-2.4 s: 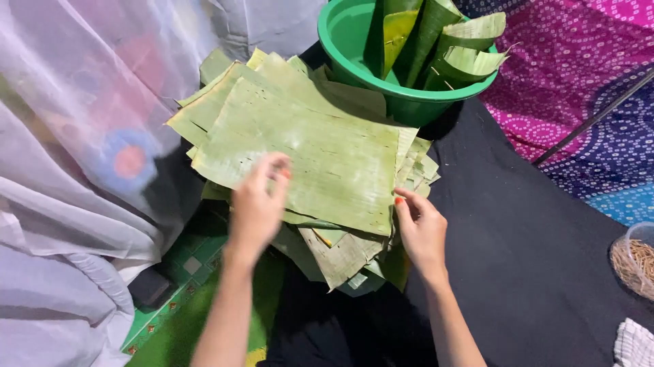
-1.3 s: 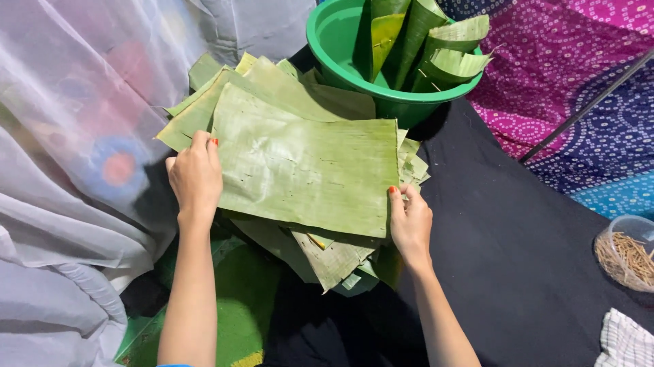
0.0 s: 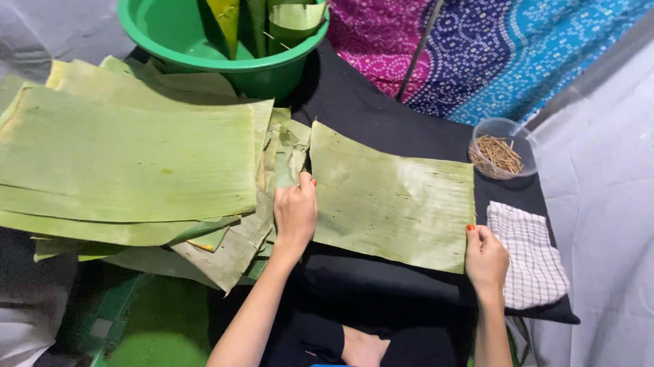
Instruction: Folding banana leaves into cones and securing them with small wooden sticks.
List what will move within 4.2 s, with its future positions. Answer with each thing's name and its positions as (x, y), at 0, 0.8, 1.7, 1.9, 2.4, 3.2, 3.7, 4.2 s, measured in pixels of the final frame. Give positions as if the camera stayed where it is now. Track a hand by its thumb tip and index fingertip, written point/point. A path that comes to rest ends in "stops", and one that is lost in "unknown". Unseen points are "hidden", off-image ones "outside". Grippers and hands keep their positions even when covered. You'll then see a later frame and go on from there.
banana leaf sheet: (392, 204) (387, 215) (393, 215) (393, 215) (378, 217) (374, 211) (378, 214) (380, 216)
white checked cloth: (526, 255) (526, 255) (515, 208) (509, 229) (386, 208) (399, 211) (413, 225) (413, 225)
left hand: (313, 181)/(308, 186) (314, 198)/(312, 205) (315, 207)/(314, 206) stops
right hand: (473, 228)/(468, 234) (462, 242)/(474, 250) (514, 218)/(518, 197) (514, 231)/(518, 216) (395, 210)/(395, 198) (398, 208)/(397, 190) (449, 209)/(447, 202) (515, 220)/(520, 226)

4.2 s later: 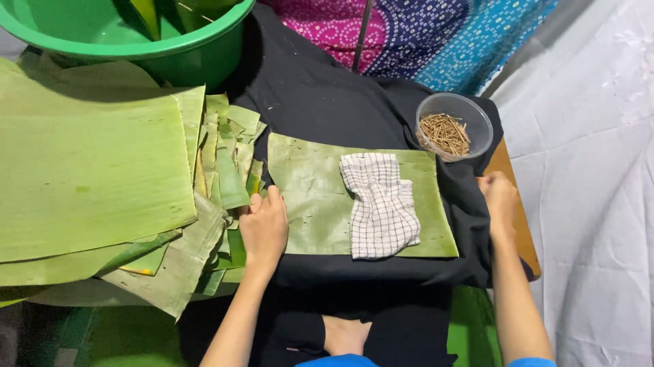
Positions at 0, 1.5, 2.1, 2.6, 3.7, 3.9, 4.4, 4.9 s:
banana leaf sheet: (342, 201) (339, 198) (332, 199) (376, 197) (356, 200) (355, 203) (353, 213) (350, 226)
white checked cloth: (379, 205) (369, 188) (353, 186) (324, 178) (466, 186) (473, 197) stops
left hand: (277, 196)/(272, 202) (274, 195)/(271, 199) (274, 195)/(271, 202) (276, 196)/(272, 201) (276, 195)/(271, 201) (279, 201)/(278, 180) (272, 238)/(293, 221) (293, 257)/(301, 256)
right hand: (481, 182)/(486, 187) (362, 193)/(368, 171) (346, 190)/(344, 169) (320, 175)/(317, 159) (459, 190)/(461, 174) (413, 221)/(413, 207) (397, 266)/(399, 233) (413, 225)/(436, 197)

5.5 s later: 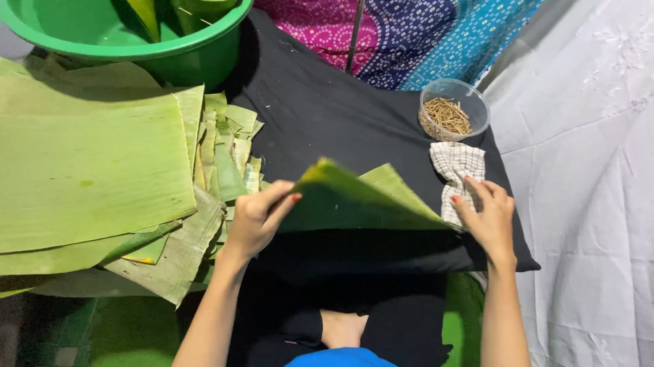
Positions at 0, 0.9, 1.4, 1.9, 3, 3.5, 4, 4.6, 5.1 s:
banana leaf sheet: (363, 202) (352, 206) (355, 205) (378, 198) (358, 204) (360, 204) (360, 197) (354, 215) (362, 204)
white checked cloth: (460, 178) (384, 171) (385, 172) (329, 181) (424, 174) (461, 188) (465, 197) stops
left hand: (300, 197)/(302, 191) (287, 184)/(278, 181) (285, 184)/(280, 184) (288, 185)/(283, 184) (285, 185)/(281, 187) (294, 183)/(293, 178) (297, 206)/(305, 210) (301, 271)/(309, 260) (301, 222)/(301, 215)
right hand: (453, 201)/(465, 182) (394, 187)/(385, 168) (378, 179)/(377, 163) (320, 192)/(318, 174) (423, 185)/(422, 172) (442, 178)/(447, 154) (441, 133)/(425, 140) (435, 200)/(428, 176) (433, 197)/(429, 181)

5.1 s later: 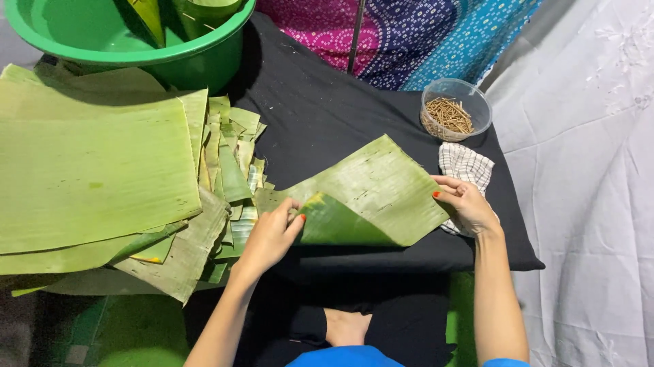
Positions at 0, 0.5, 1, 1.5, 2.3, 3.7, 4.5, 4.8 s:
banana leaf sheet: (363, 202) (345, 198) (349, 206) (350, 201) (338, 167) (308, 163) (319, 166) (326, 175)
left hand: (302, 220)/(302, 213) (300, 201)/(305, 204) (292, 189)/(303, 182) (318, 208)/(320, 194) (354, 239)/(335, 237) (351, 207)/(353, 198) (346, 202)/(294, 166) (339, 201)/(296, 170)
right hand: (433, 195)/(430, 178) (399, 229)/(391, 221) (371, 253)/(359, 248) (379, 247)/(395, 175) (395, 201)/(395, 183) (353, 244)/(359, 210) (360, 235)/(364, 208) (385, 226)/(387, 206)

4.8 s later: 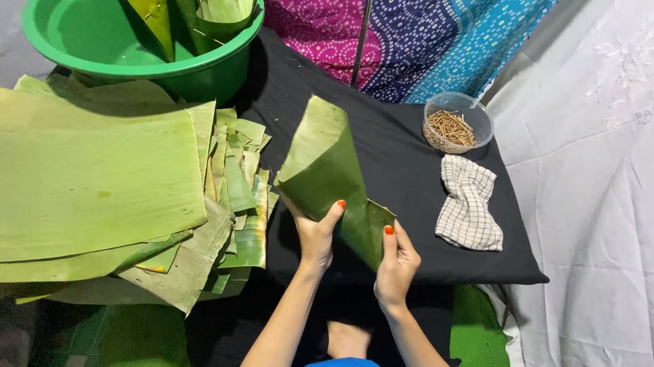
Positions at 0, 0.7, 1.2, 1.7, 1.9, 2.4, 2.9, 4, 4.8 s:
banana leaf sheet: (329, 181) (334, 176) (318, 165) (321, 168) (327, 171) (328, 172) (332, 170) (350, 138) (351, 141)
small wooden stick: hidden hidden hidden (457, 119) (461, 129) (365, 211) (362, 209) (375, 164) (371, 167)
left hand: (342, 208)/(300, 177) (342, 216)/(335, 195) (330, 203)/(319, 182) (333, 204)/(326, 184) (333, 202)/(326, 186) (336, 201)/(327, 185) (338, 202)/(330, 188) (358, 159)/(349, 151) (360, 170)/(352, 157)
right hand: (387, 232)/(389, 213) (355, 251)/(356, 222) (449, 126)/(448, 123) (465, 123)/(461, 123) (469, 131)/(462, 120) (380, 213)/(370, 209) (373, 210)/(369, 208) (385, 165)/(381, 164) (378, 168)/(373, 166)

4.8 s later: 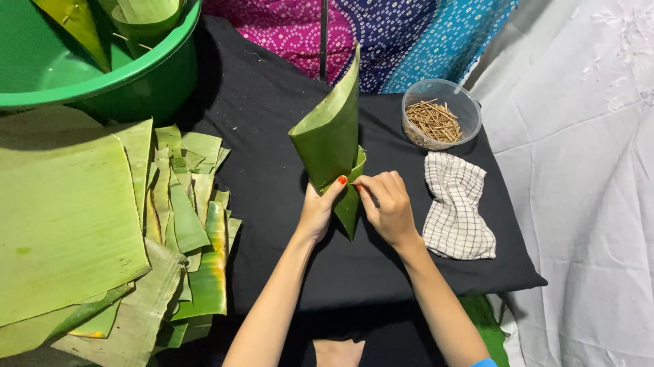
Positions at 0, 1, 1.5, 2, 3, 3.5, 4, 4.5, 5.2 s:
banana leaf sheet: (332, 148) (345, 155) (349, 157) (360, 149) (309, 153) (305, 171) (338, 181) (339, 197) (370, 202)
white checked cloth: (457, 207) (457, 207) (457, 207) (457, 207) (457, 207) (457, 207) (457, 207) (450, 196) (304, 217)
small wooden stick: (354, 182) (358, 188) (356, 185) (357, 186) (392, 201) (442, 123) hidden hidden hidden
left hand: (344, 181)/(334, 165) (344, 191)/(323, 169) (346, 188)/(341, 187) (338, 183)/(332, 168) (313, 189)/(301, 174) (284, 196)/(303, 183) (344, 230)/(288, 193) (314, 255)/(306, 221) (329, 272)/(307, 240)
right hand: (362, 183)/(355, 181) (366, 188)/(360, 189) (365, 184)/(359, 184) (364, 186)/(360, 185) (397, 204)/(394, 201) (440, 134)/(442, 126) (411, 200)/(408, 183) (426, 193)/(443, 173) (310, 217)/(296, 195)

